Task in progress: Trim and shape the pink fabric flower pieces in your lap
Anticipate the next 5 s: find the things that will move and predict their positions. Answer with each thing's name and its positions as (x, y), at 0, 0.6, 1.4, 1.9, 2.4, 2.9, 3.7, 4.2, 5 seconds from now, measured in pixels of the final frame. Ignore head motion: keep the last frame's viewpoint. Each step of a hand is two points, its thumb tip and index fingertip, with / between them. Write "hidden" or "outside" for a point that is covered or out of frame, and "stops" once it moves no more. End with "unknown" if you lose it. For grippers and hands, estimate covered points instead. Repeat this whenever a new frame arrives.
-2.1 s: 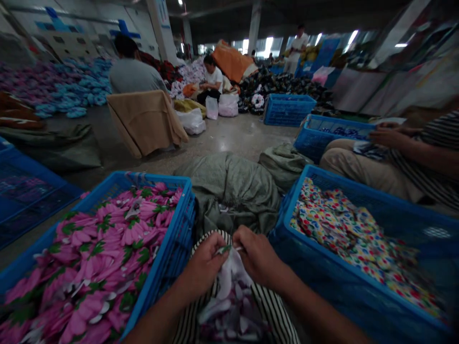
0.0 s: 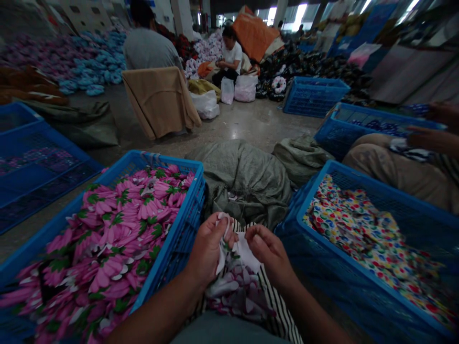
pink and white fabric flower piece: (235, 251) (239, 245) (240, 245) (235, 245) (238, 249) (237, 250) (244, 245) (242, 251) (246, 252)
left hand: (230, 216)/(233, 224) (236, 230)/(239, 236) (236, 229)/(233, 242) (238, 239)/(237, 249) (240, 245)/(241, 254) (243, 247)/(240, 257) (243, 235)/(237, 244) (249, 241)/(241, 250) (251, 245)/(242, 252)
right hand: (250, 235)/(246, 242) (249, 234)/(241, 244) (252, 242)/(248, 234) (247, 242)/(246, 231) (250, 242)/(247, 235) (251, 246)/(250, 238) (250, 244)/(249, 234) (258, 245)/(250, 246) (258, 248)/(248, 242)

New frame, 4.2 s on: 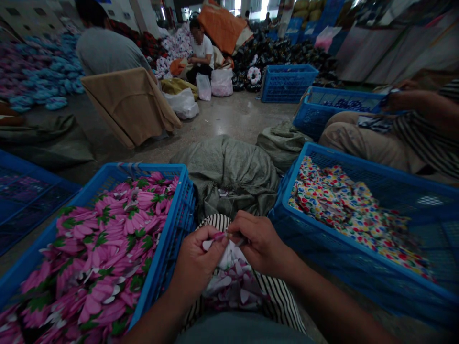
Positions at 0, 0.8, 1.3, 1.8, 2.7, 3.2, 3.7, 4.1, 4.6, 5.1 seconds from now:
pink and white fabric flower piece: (224, 247) (227, 248) (227, 241) (217, 240) (229, 237) (215, 244) hidden hidden hidden hidden
pink and white fabric flower piece: hidden hidden hidden hidden hidden hidden (234, 246) (238, 246) (242, 233) (230, 241)
small scissors: (232, 236) (236, 238) hidden hidden hidden hidden (258, 252) (267, 240) (257, 238) (245, 234)
left hand: (228, 237)/(223, 248) (231, 240)/(225, 248) (216, 224)/(217, 230) (222, 220)/(218, 227) (221, 236)/(218, 234) (201, 240)/(212, 235) (99, 230)/(87, 227) (237, 235)/(234, 228) (237, 223)/(236, 224) (231, 229)/(232, 237)
right hand: (239, 238)/(231, 242) (238, 242)/(229, 238) (247, 222)/(242, 225) (214, 249)/(221, 245) (231, 229)/(237, 231) (227, 231)/(231, 248) (252, 222)/(254, 228) (262, 216)/(264, 223) (251, 224)/(252, 227) (244, 240)/(239, 231)

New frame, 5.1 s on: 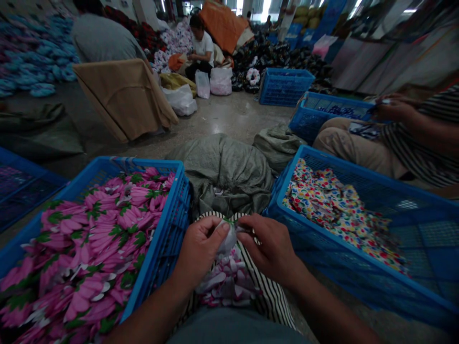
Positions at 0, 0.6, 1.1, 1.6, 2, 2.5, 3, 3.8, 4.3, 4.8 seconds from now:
pink and white fabric flower piece: (228, 237) (230, 242) (234, 246) (232, 240) (240, 241) (244, 240) (245, 230) (231, 223) stops
small scissors: (243, 230) (240, 230) (241, 232) (243, 234) (249, 231) (256, 227) (263, 223) (257, 221) (260, 220) (268, 213)
left hand: (229, 225)/(230, 233) (231, 230)/(230, 243) (233, 231)/(233, 244) (236, 233)/(237, 246) (235, 222)/(231, 229) (246, 231)/(242, 230) (233, 245)/(251, 246) (230, 220)/(228, 207) stops
right hand: (242, 236)/(237, 227) (240, 234)/(237, 223) (241, 235)/(237, 230) (244, 237)/(241, 239) (265, 218)/(252, 216) (252, 220)/(254, 224) (254, 222)/(249, 226) (264, 222)/(254, 221) (262, 223)/(250, 216) (278, 210)/(263, 211)

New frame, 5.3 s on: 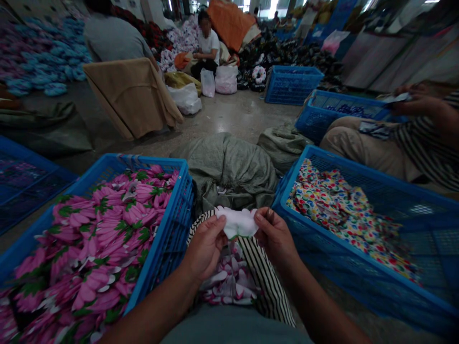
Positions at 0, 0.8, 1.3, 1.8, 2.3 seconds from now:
pink and white fabric flower piece: (237, 223) (228, 218) (230, 219) (231, 221) (234, 222)
small scissors: (261, 221) (243, 235) (241, 236) (242, 237) hidden
right hand: (256, 215)/(258, 220) (245, 238)/(241, 236) (242, 239)/(240, 241) (241, 241)/(240, 245) (263, 215)/(255, 226)

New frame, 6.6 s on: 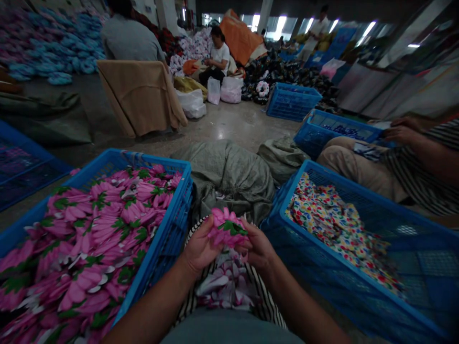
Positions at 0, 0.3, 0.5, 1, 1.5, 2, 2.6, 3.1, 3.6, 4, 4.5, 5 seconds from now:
pink and white fabric flower piece: (227, 229) (222, 237) (220, 239) (107, 203) (136, 217) stops
pink and white fabric flower piece: hidden hidden hidden (231, 251) (231, 251) (232, 242) (229, 237) (236, 257) (234, 259) (236, 255) (239, 256) (240, 259)
left hand: (217, 215)/(227, 217) (214, 219)/(225, 223) (215, 220)/(227, 228) (128, 208)/(123, 194) (225, 244)/(223, 252) (225, 231)/(220, 239) (230, 227)/(225, 237) (235, 235)/(232, 234) (240, 237)/(232, 238) (240, 233)/(231, 233) (246, 237)/(238, 237) (248, 240)/(242, 240)
right hand: (239, 219)/(240, 235) (227, 222)/(227, 236) (224, 227)/(228, 243) (267, 223)/(268, 237) (259, 225)/(263, 239) (240, 227)/(239, 230) (235, 235)/(236, 226) (241, 241)/(243, 245) (240, 236)/(243, 244) (258, 228)/(247, 235) (253, 237)/(247, 248) (255, 236)/(252, 250)

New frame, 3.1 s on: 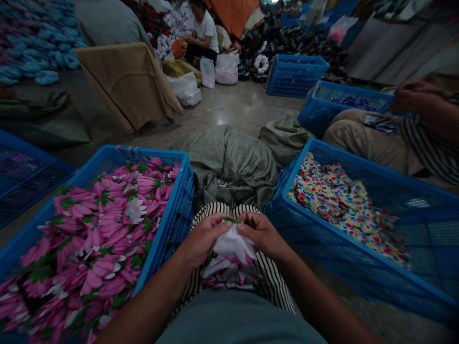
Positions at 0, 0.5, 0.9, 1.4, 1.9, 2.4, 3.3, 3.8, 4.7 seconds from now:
pink and white fabric flower piece: (234, 242) (232, 243) (234, 240) (237, 241) (238, 244) (231, 230) (229, 226) (232, 231) (236, 232)
small scissors: hidden hidden hidden hidden hidden hidden hidden (266, 239) (256, 224)
left hand: (232, 221)/(230, 220) (237, 222)/(230, 223) (237, 219)/(228, 219) (243, 222)/(236, 223) (245, 225)/(240, 225) (233, 210)/(226, 211) (231, 207)/(223, 206) (227, 212)/(220, 211) (228, 222)/(223, 224)
right hand: (238, 226)/(241, 229) (237, 221)/(241, 229) (255, 212)/(245, 220) (250, 221)/(245, 232) (252, 220)/(250, 234) (260, 224)/(253, 223) (268, 217)/(259, 220) (267, 223)/(257, 239) (254, 227)/(251, 241)

